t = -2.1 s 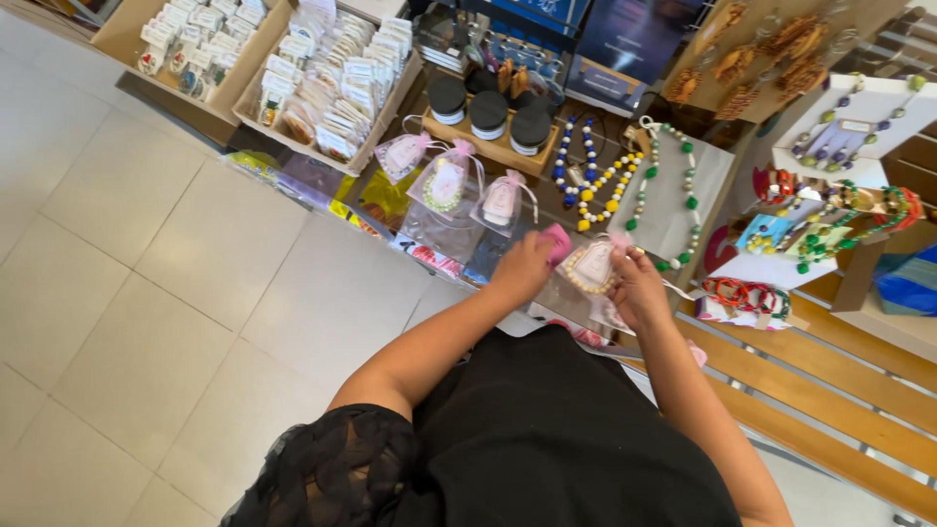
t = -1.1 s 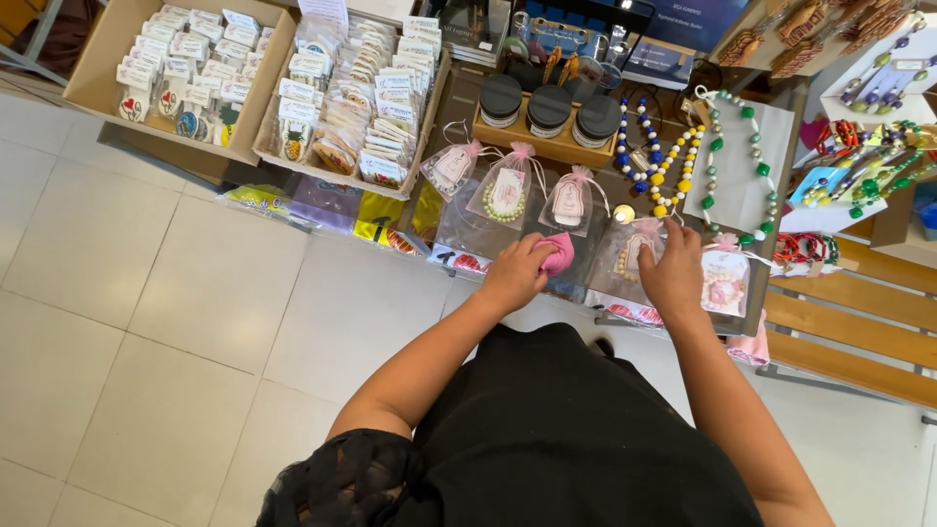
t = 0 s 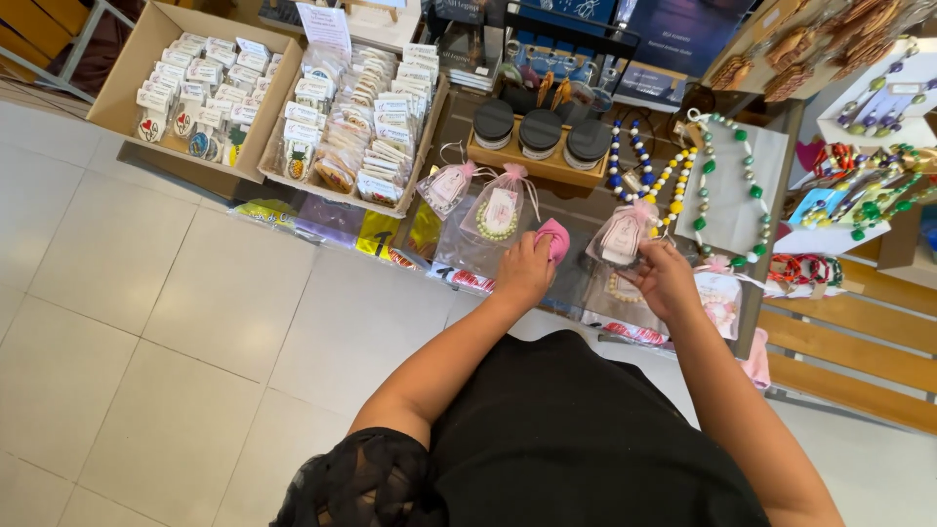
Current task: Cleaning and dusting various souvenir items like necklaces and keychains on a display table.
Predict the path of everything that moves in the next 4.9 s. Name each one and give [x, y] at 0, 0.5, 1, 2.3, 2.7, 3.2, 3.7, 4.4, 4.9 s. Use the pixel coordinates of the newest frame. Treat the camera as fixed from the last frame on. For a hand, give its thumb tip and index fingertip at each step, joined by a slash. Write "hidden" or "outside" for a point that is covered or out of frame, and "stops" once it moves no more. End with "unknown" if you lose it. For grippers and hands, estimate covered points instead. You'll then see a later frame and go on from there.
pink cleaning cloth: [553, 240] [579, 204] [581, 207] [555, 220] [560, 206] [556, 258] [490, 278] [474, 275] [526, 282]
pink organza pouch with dark bead bracelet: [621, 237] [657, 250] [656, 248] [621, 252] [613, 261] [591, 271] [566, 245] [557, 243] [561, 228]
left hand: [554, 264]/[548, 236] [579, 226]/[573, 205] [575, 231]/[576, 206] [550, 234]/[545, 222] [555, 224]/[553, 206] [543, 282]/[551, 256] [478, 295]/[487, 274] [463, 289]/[468, 269] [509, 295]/[521, 277]
right hand: [647, 244]/[643, 244] [688, 253]/[683, 257] [683, 248]/[679, 251] [648, 256]/[639, 254] [638, 268]/[627, 262] [619, 276]/[608, 270] [589, 253]/[587, 246] [579, 251]/[585, 242] [617, 253]/[618, 243]

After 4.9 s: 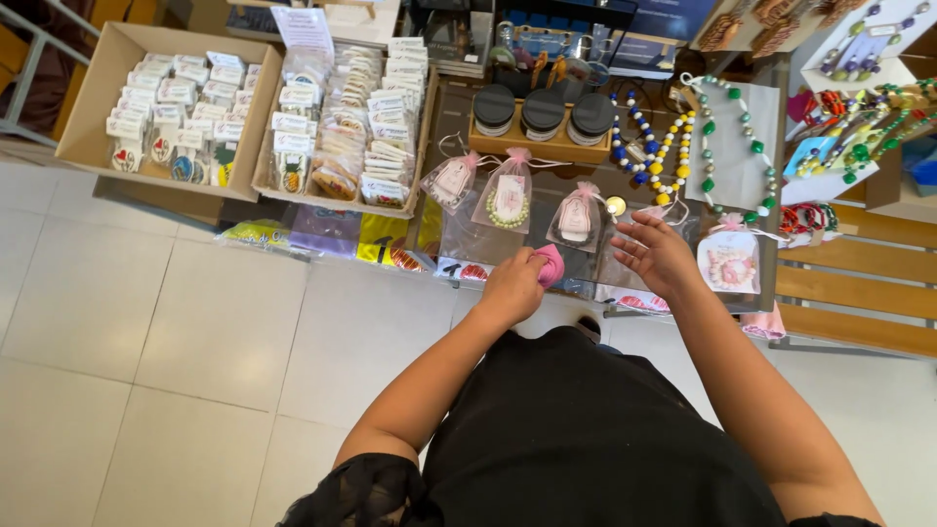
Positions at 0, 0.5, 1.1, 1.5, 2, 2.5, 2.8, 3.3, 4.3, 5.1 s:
pink cleaning cloth: [549, 265] [590, 263] [605, 261] [559, 261] [467, 228] [470, 223] [468, 224] [510, 169] [516, 187] [452, 212]
pink organza pouch with light green bead bracelet: [508, 198] [508, 198] [508, 198] [508, 198] [508, 198] [510, 200] [543, 192] [572, 224] [571, 249] [518, 203]
left hand: [534, 281]/[544, 261] [574, 282]/[586, 259] [589, 274]/[604, 256] [544, 274]/[558, 256] [453, 240]/[467, 227] [456, 239]/[469, 217] [458, 240]/[465, 215] [504, 185]/[503, 166] [509, 206]/[511, 184] [443, 228]/[448, 210]
right hand: [637, 226]/[635, 216] [678, 201]/[672, 203] [630, 206]/[618, 211] [606, 210]/[596, 214] [548, 192]/[545, 184] [519, 193]/[528, 192] [566, 186]/[573, 182] [592, 209]/[591, 198] [590, 238]/[586, 228] [525, 196]/[532, 180]

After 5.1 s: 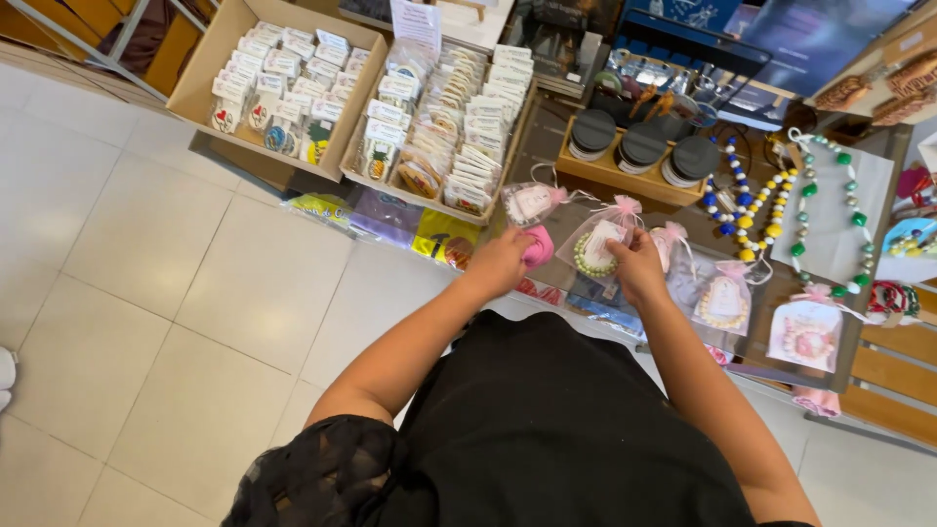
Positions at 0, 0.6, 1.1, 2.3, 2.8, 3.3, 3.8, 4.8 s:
pink cleaning cloth: [537, 246] [520, 251] [516, 255] [557, 210] [524, 237] [551, 193] [552, 195] [575, 104]
pink organza pouch with light green bead bracelet: [600, 244] [580, 223] [603, 216] stops
pink organza pouch with grey bead bracelet: [530, 202] [530, 202] [534, 209] [601, 258] [599, 252] [586, 262] [592, 263] [620, 265]
left hand: [525, 261]/[533, 243] [505, 266]/[520, 248] [502, 273]/[517, 250] [539, 221]/[553, 197] [517, 259]/[527, 236] [543, 214]/[549, 189] [548, 205]/[542, 197] [576, 123]/[574, 119]
right hand: [609, 239]/[618, 224] [596, 223]/[619, 202] [550, 209]/[555, 221] [630, 251]/[634, 250] [630, 244]/[628, 243] [615, 251]/[613, 249] [622, 252]/[620, 252] [652, 259]/[651, 257]

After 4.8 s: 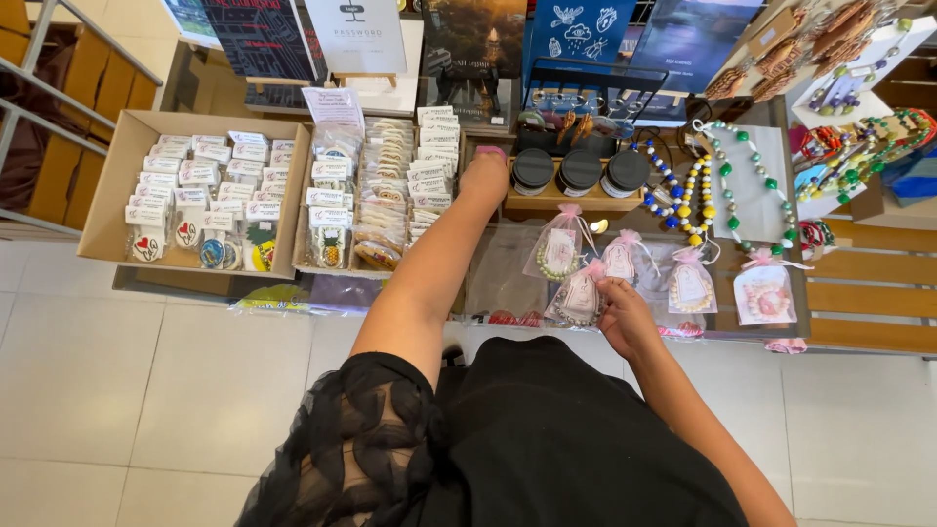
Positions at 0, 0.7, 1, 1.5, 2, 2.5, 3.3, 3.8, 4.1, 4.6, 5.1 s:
pink cleaning cloth: [490, 154] [495, 245] [479, 282] [477, 308] [472, 311] [476, 309] [489, 308] [530, 321] [550, 319] [599, 321] [621, 328]
pink organza pouch with grey bead bracelet: [578, 296] [547, 305] [531, 284] [515, 250] [489, 259] stops
left hand: [496, 170]/[493, 166] [489, 259]/[487, 250] [472, 300]/[473, 286] [467, 322]/[474, 305] [459, 327]/[469, 310] [465, 322]/[473, 309] [481, 322]/[488, 306] [520, 337]/[527, 317] [547, 334]/[549, 313] [591, 334]/[596, 319] [615, 344]/[618, 323]
right hand: [603, 281]/[602, 280] [568, 288]/[567, 285] [551, 271]/[552, 266] [532, 240]/[537, 237] [510, 256]/[514, 244] [495, 274]/[488, 265] [530, 280]/[525, 268] [587, 310]/[582, 291] [619, 330]/[615, 310] [641, 335]/[645, 308] [669, 337]/[673, 315]

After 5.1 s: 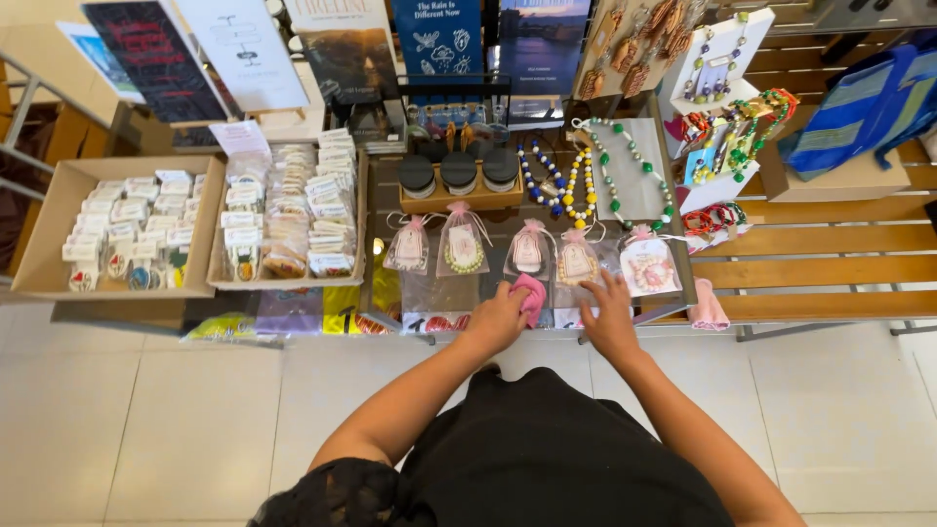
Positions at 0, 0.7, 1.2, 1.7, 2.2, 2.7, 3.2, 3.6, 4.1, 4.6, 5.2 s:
pink cleaning cloth: [530, 299] [534, 306] [652, 308] [652, 300] [672, 295] [689, 288] [685, 291] [701, 285] [701, 281] [694, 285] [698, 272]
left hand: [526, 314]/[528, 294] [526, 320]/[532, 301] [646, 317]/[646, 296] [649, 309]/[641, 287] [667, 304]/[661, 283] [689, 301]/[694, 279] [685, 316]/[685, 287] [683, 302]/[682, 287] [716, 310]/[715, 280] [691, 312]/[697, 284] [722, 303]/[731, 280]
right hand: [582, 305]/[582, 284] [638, 289]/[640, 274] [676, 301]/[673, 282] [674, 310]/[667, 293] [707, 301]/[696, 292] [700, 288]/[684, 284] [693, 290]/[690, 280] [709, 276]/[707, 266] [701, 273]/[700, 260] [693, 281]/[693, 267] [706, 279]/[700, 275]

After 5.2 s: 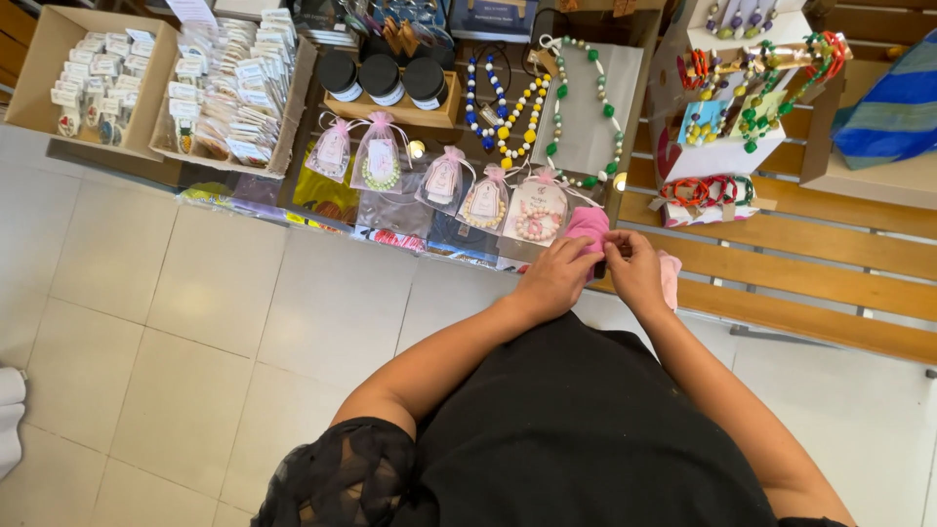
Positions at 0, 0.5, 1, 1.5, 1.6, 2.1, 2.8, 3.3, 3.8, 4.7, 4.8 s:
pink cleaning cloth: [587, 234] [584, 234] [585, 237] [595, 248] [597, 250] [584, 235] [574, 185] [533, 108] [511, 75] [517, 104] [517, 106]
left hand: [583, 274]/[601, 252] [577, 270]/[593, 250] [588, 273]/[586, 267] [602, 270]/[603, 263] [605, 271]/[603, 257] [587, 258]/[595, 246] [553, 206]/[565, 193] [526, 81]/[528, 66] [513, 49]/[507, 43] [518, 82]/[514, 78] [519, 84]/[515, 79]
right hand: [606, 244]/[606, 237] [611, 250]/[608, 236] [612, 266]/[605, 255] [648, 273]/[644, 265] [646, 269]/[643, 266] [617, 237]/[611, 238] [598, 170]/[585, 165] [553, 89]/[539, 87] outside outside outside

